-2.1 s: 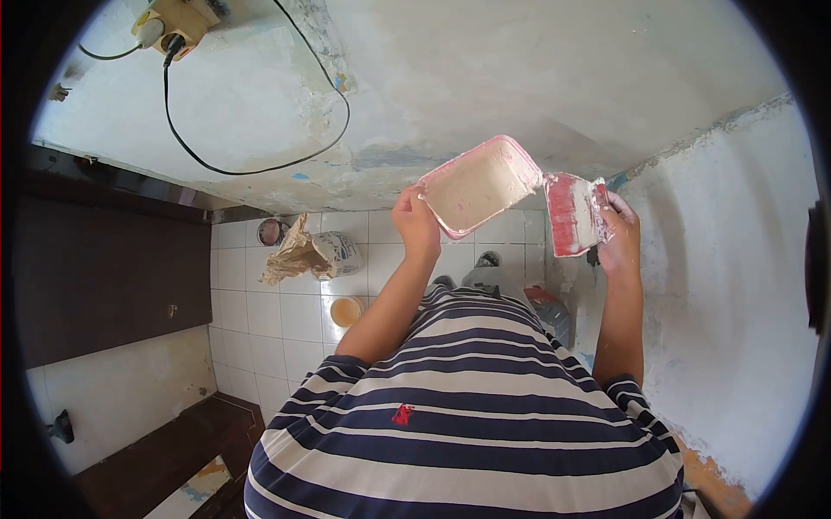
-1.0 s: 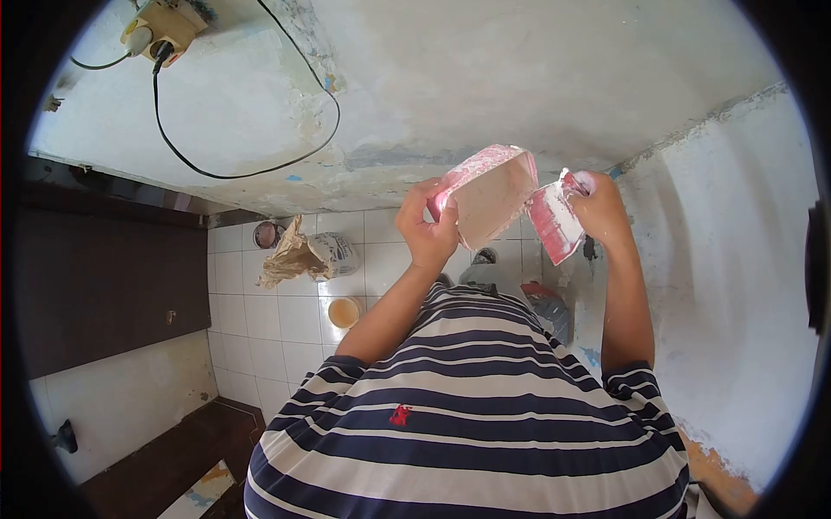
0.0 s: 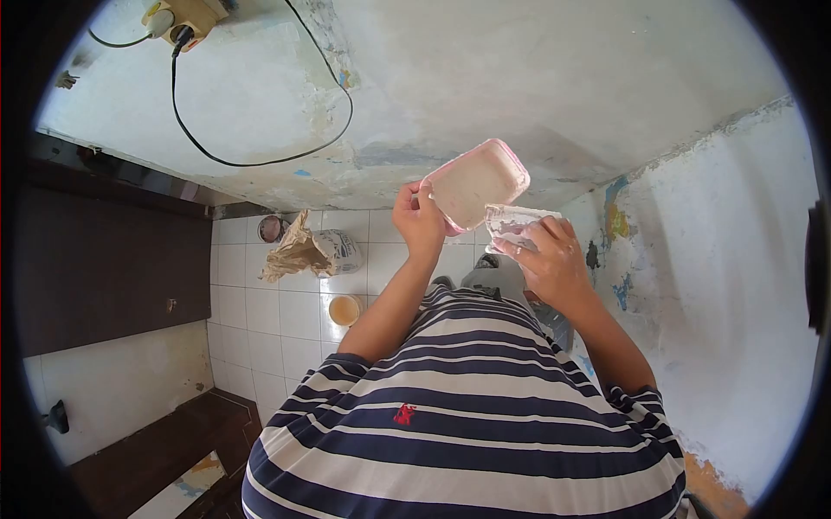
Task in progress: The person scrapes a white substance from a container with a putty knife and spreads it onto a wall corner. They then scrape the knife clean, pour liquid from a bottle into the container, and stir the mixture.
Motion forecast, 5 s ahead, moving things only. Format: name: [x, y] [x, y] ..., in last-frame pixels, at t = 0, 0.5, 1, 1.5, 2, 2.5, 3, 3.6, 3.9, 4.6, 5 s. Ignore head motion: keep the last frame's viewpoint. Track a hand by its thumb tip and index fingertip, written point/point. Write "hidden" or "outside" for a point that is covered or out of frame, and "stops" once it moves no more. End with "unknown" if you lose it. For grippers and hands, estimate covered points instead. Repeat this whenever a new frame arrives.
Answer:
pink plastic container: [475, 186] [485, 186] [509, 208] [537, 211] [561, 199] [568, 197] [567, 193] [578, 201] [571, 212] [564, 208] [548, 174]
red putty knife: [517, 227] [524, 224] [553, 211] [553, 202] [563, 194] [573, 204] [574, 216] [579, 223] [584, 222] [591, 201] [584, 210]
left hand: [426, 183]/[433, 189] [431, 183]/[440, 186] [464, 190]/[469, 183] [491, 183]/[504, 182] [521, 170]/[531, 172] [525, 164]/[536, 167] [526, 157]/[534, 160] [540, 163]/[551, 166] [543, 175]/[551, 180] [534, 173]/[543, 177] [500, 151]/[514, 152]
right hand: [521, 253]/[500, 245] [544, 242]/[522, 231] [560, 211]/[553, 203] [567, 212]/[555, 195] [582, 210]/[566, 194] [588, 215]/[574, 201] [588, 225]/[573, 215] [593, 231]/[581, 217] [590, 225]/[584, 213] [598, 210]/[592, 190] [597, 231]/[583, 215]

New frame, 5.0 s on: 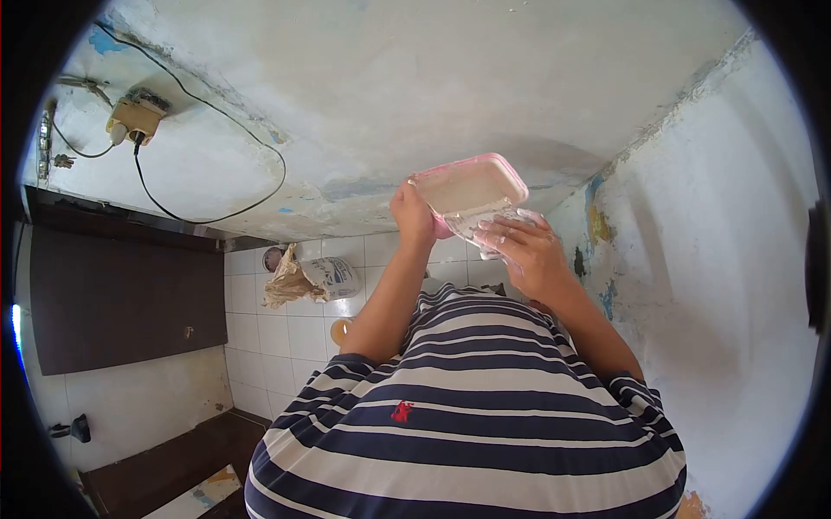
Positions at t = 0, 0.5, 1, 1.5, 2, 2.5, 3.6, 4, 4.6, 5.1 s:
red putty knife: [486, 228] [528, 189] [510, 227] [517, 190] [517, 213] [558, 162] [503, 195] [495, 199] [510, 211] [533, 214]
left hand: [412, 179]/[429, 177] [407, 180]/[424, 179] [393, 187]/[409, 176] [399, 193]/[419, 179] [397, 191]/[414, 178] [398, 190]/[412, 186] [429, 190]/[435, 186] [417, 190]/[427, 191] [410, 192]/[424, 188] [395, 200]/[410, 196]
right hand: [507, 248]/[483, 235] [551, 215]/[532, 190] [526, 250]/[510, 240] [533, 207]/[536, 193] [536, 228]/[538, 216] [580, 186]/[585, 174] [523, 193]/[522, 183] [517, 208]/[514, 195] [535, 215]/[523, 203] [561, 224]/[548, 212]

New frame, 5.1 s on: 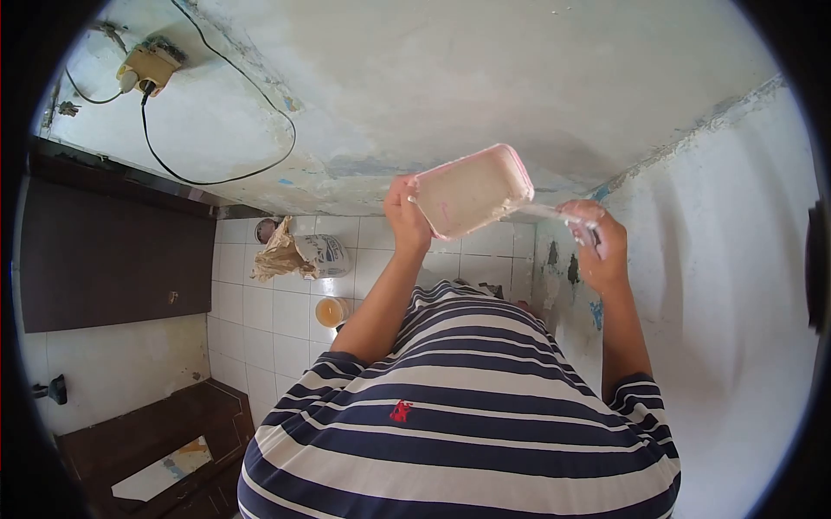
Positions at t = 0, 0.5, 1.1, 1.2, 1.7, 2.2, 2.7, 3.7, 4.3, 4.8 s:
pink plastic container: [471, 191] [453, 183] [481, 205] [476, 208] [488, 216] [483, 204] [478, 204] [378, 281] [418, 298] [452, 316]
red putty knife: [548, 214] [548, 229] [527, 239] [536, 231] [501, 238] [508, 212] [496, 208] [387, 271] [424, 287] [458, 306]
left hand: [407, 182]/[422, 180] [389, 193]/[405, 187] [426, 193]/[440, 188] [422, 196]/[436, 190] [443, 202]/[453, 196] [432, 184]/[447, 182] [425, 180]/[438, 184] [341, 250]/[364, 249] [379, 274]/[396, 264] [423, 298]/[435, 294]
right hand: [574, 228]/[563, 214] [569, 239]/[567, 227] [553, 247]/[536, 237] [561, 244]/[544, 231] [527, 242]/[509, 232] [527, 220]/[511, 207] [520, 218]/[503, 204] [425, 281]/[430, 264] [467, 301]/[473, 283] [497, 347]/[501, 337]

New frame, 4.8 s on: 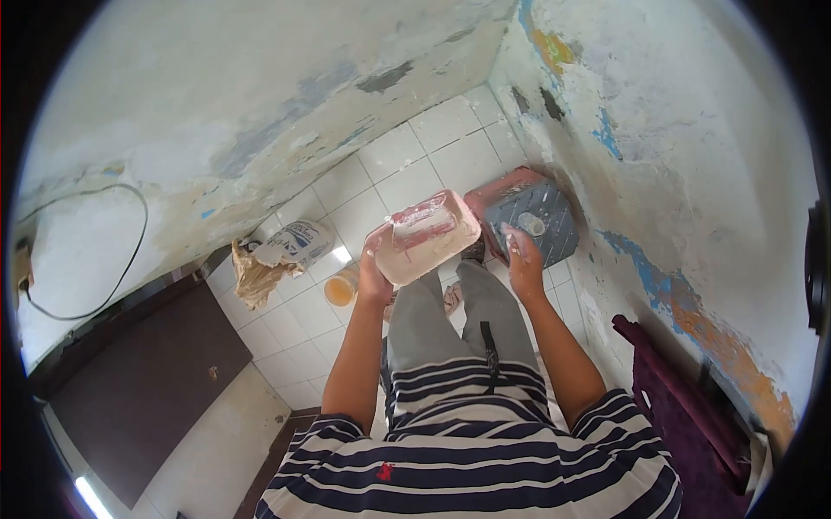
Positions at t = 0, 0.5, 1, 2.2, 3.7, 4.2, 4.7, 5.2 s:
pink plastic container: [423, 239] [461, 216] [458, 194] [406, 179] [432, 202] [444, 203] [453, 211] [454, 214]
red putty knife: [423, 223] [459, 201] [455, 179] [396, 169] [429, 190] [442, 191] [451, 199] [452, 203]
small clear plastic cup: [531, 224] [531, 224] [552, 192] [456, 175] [530, 216] [528, 221] stops
left hand: [370, 241]/[389, 224] [419, 214]/[429, 203] [414, 198]/[424, 182] [370, 216]/[365, 199] [390, 212]/[405, 196] [401, 210]/[415, 195] [411, 217]/[424, 205] [412, 220]/[423, 208]
right hand: [504, 245]/[503, 228] [523, 235]/[540, 211] [543, 195]/[563, 174] [474, 190]/[447, 148] [520, 218]/[537, 204] [519, 227]/[539, 215] stops

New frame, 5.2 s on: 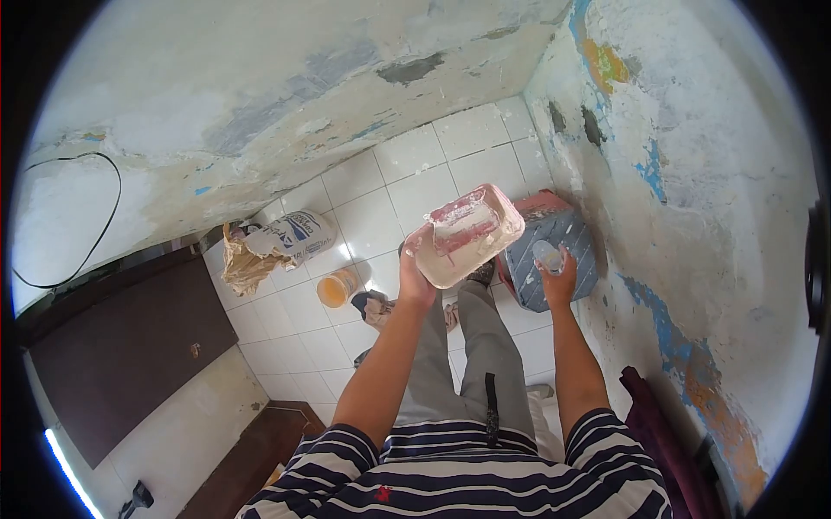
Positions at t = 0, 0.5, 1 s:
pink plastic container: [465, 237] [464, 250] [412, 343]
red putty knife: [465, 223] [465, 234] [398, 365]
left hand: [414, 238]/[430, 224] [402, 247]/[426, 230] [315, 332]/[379, 284]
right hand: [537, 263]/[561, 245] [577, 254]/[619, 232] [443, 361]/[412, 328]

